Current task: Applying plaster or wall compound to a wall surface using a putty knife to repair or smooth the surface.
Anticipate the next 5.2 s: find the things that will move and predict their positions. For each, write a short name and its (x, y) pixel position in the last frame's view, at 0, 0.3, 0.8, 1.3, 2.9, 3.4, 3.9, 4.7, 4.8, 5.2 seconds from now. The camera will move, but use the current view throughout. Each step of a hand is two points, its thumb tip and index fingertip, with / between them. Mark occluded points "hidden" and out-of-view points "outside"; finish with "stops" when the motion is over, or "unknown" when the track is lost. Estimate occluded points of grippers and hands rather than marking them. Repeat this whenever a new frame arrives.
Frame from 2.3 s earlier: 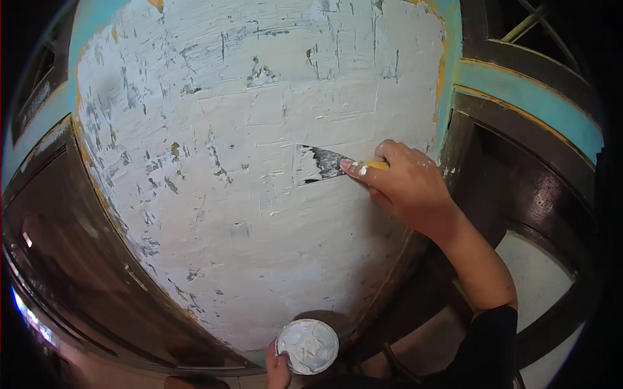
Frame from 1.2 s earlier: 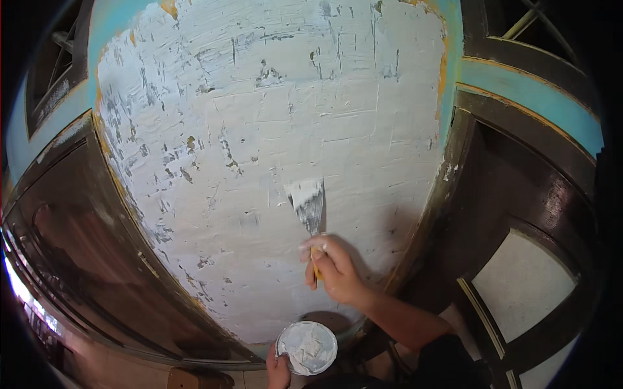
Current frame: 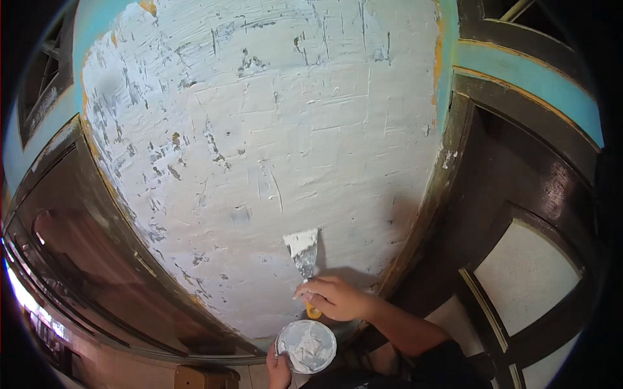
putty knife with yellow handle: (308, 272) (298, 235) (282, 257) (282, 280) (369, 292) (347, 311) (338, 315) (332, 317) stops
round tub of white plaster: (306, 346) (311, 343) (308, 346) (301, 351) (307, 343) (294, 322) (285, 316) (298, 324) (302, 325) (304, 330)
left hand: (281, 352)/(281, 344) (285, 353)/(284, 338) (287, 356)/(285, 341) (279, 357)/(279, 351) (287, 354)/(285, 341) (277, 343)/(263, 325) (272, 339)/(254, 324) (277, 339)/(266, 325) (282, 341)/(273, 325) (284, 346)/(275, 330)
right hand: (307, 290)/(296, 288) (300, 267)/(288, 264) (285, 286)/(277, 284) (284, 294)/(274, 290) (371, 317)/(367, 301) (362, 317)/(350, 307) (354, 317)/(341, 310) (351, 324)/(338, 311) (353, 323)/(340, 310) (350, 325)/(337, 314)

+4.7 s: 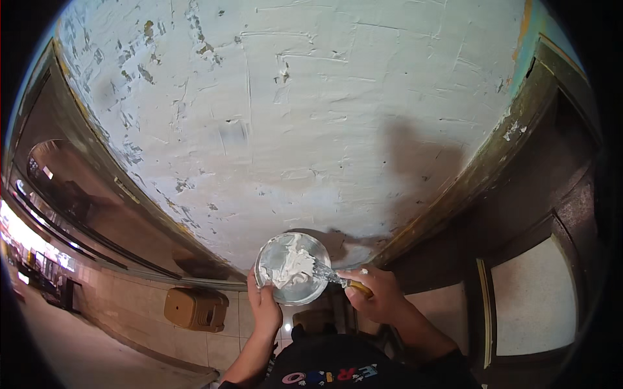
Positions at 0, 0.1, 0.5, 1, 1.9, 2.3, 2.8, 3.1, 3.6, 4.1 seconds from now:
putty knife with yellow handle: (332, 276) (336, 276) (332, 271) (332, 286) (323, 283) (320, 290) (354, 229) (326, 79) (202, 2) hidden
round tub of white plaster: (292, 269) (296, 272) (298, 278) (290, 278) (301, 281) (295, 278) (292, 287) (292, 288) (287, 287) (294, 287)
left hand: (266, 283)/(258, 264) (271, 287)/(265, 266) (273, 292)/(267, 272) (270, 298)/(259, 279) (286, 303)/(276, 282) (281, 298)/(271, 277) (271, 300)/(267, 282) (269, 300)/(266, 282) (263, 297)/(270, 292) (267, 293)/(277, 293)
right hand: (351, 289)/(341, 270) (354, 289)/(343, 271) (349, 287)/(338, 272) (349, 292)/(339, 282) (334, 290)/(325, 279) (331, 298)/(325, 284) (378, 257)/(364, 239) (398, 130)/(347, 89) outside unknown

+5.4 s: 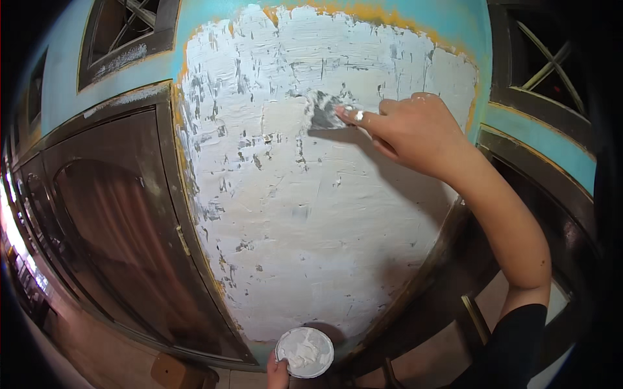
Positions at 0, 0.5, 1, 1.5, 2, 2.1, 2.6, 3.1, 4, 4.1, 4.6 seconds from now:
putty knife with yellow handle: (343, 114) (291, 126) (318, 128) (305, 147) (278, 155) (276, 156) (273, 164) (272, 180) (292, 227) (300, 211) (289, 162)
round tub of white plaster: (305, 352) (321, 352) (319, 349) (312, 357) (303, 363) (302, 362) (298, 362) (294, 363) stops
left hand: (282, 358)/(288, 364) (297, 357)/(300, 359) (296, 357)/(298, 356) (287, 362)/(293, 364) (281, 370)/(282, 365) (281, 370)/(280, 362) (276, 367)/(276, 363) (274, 373)/(271, 359) (268, 373)/(265, 365) stops
right hand: (375, 132)/(346, 117) (330, 135)/(318, 130) (361, 138)/(340, 129) (315, 173)/(301, 167) (275, 162)/(259, 156) (275, 161)/(259, 154) (271, 169)/(258, 157) (272, 185)/(258, 174) (304, 239)/(275, 228) (316, 227)/(276, 214) (276, 177)/(260, 161)

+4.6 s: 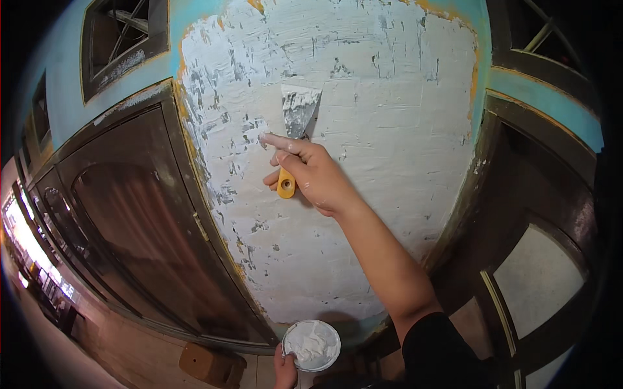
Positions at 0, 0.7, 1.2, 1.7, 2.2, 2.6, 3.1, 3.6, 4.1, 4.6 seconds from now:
putty knife with yellow handle: (293, 140) (299, 183) (328, 293) (356, 275) (355, 290) (338, 306) (344, 306) (319, 241) (292, 164) (296, 185)
round tub of white plaster: (311, 345) (312, 344) (294, 339) (309, 329) (303, 328) (321, 332) (316, 336) stops
left hand: (289, 353)/(288, 345) (291, 353)/(290, 346) (275, 350)/(272, 334) (287, 339)/(284, 321) (281, 342)/(275, 324) (295, 345)/(289, 327) (294, 339)/(294, 321) (292, 342)/(291, 326) stops
right hand: (281, 156)/(265, 142) (290, 199)/(275, 188) (335, 295)/(328, 284) (363, 284)/(356, 277) (368, 296)/(360, 290) (354, 310)/(345, 302) (361, 304)/(347, 303) (325, 256)/(318, 258) (296, 187)/(287, 183) (301, 213)/(298, 200)

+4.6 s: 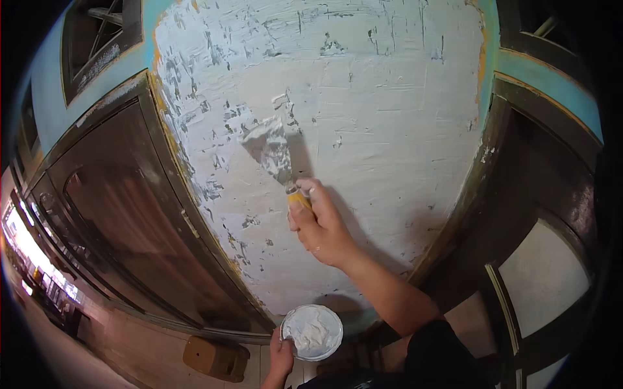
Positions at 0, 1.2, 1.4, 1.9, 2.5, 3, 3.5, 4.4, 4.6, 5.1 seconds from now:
putty knife with yellow handle: (286, 177) (335, 157) (307, 112) (311, 167) (289, 139) (287, 150) (283, 141) (306, 206) (301, 141) (325, 152)
right hand: (292, 208)/(289, 193) (362, 192)/(339, 156) (337, 159)/(313, 115) (330, 202)/(313, 163) (315, 180)/(290, 140) (307, 195)/(292, 146) (303, 183)/(289, 136) (308, 233)/(305, 192) (305, 192)/(299, 140) (328, 195)/(322, 148)

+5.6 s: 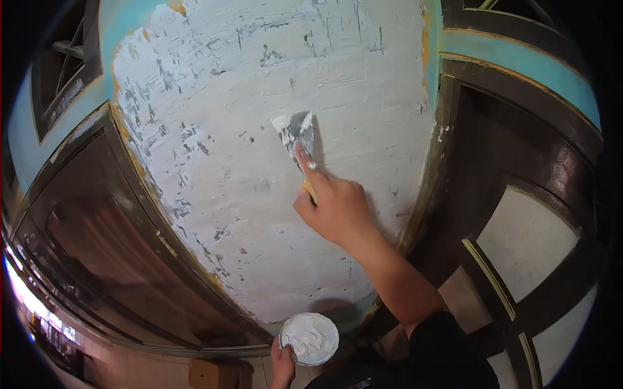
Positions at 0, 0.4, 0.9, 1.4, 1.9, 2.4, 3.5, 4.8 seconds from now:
putty knife with yellow handle: (303, 159) (338, 229) (356, 265) (393, 210) (400, 167) (395, 222) (390, 230) (377, 267)
round tub of white plaster: (309, 338) (310, 339) (312, 337) (317, 334) (341, 329) (334, 337) (340, 336) (337, 292)
left hand: (289, 348)/(288, 334) (287, 345)/(285, 333) (291, 344)/(290, 330) (296, 341)/(293, 328) (319, 335)/(318, 321) (315, 345)/(314, 331) (322, 345)/(318, 331) (317, 304)/(312, 288)
right hand: (311, 199)/(302, 154) (338, 253)/(336, 225) (358, 279)/(357, 258) (393, 232)/(395, 207) (398, 203)/(404, 173) (393, 245)/(398, 220) (388, 251)/(391, 228) (391, 273)/(380, 266)

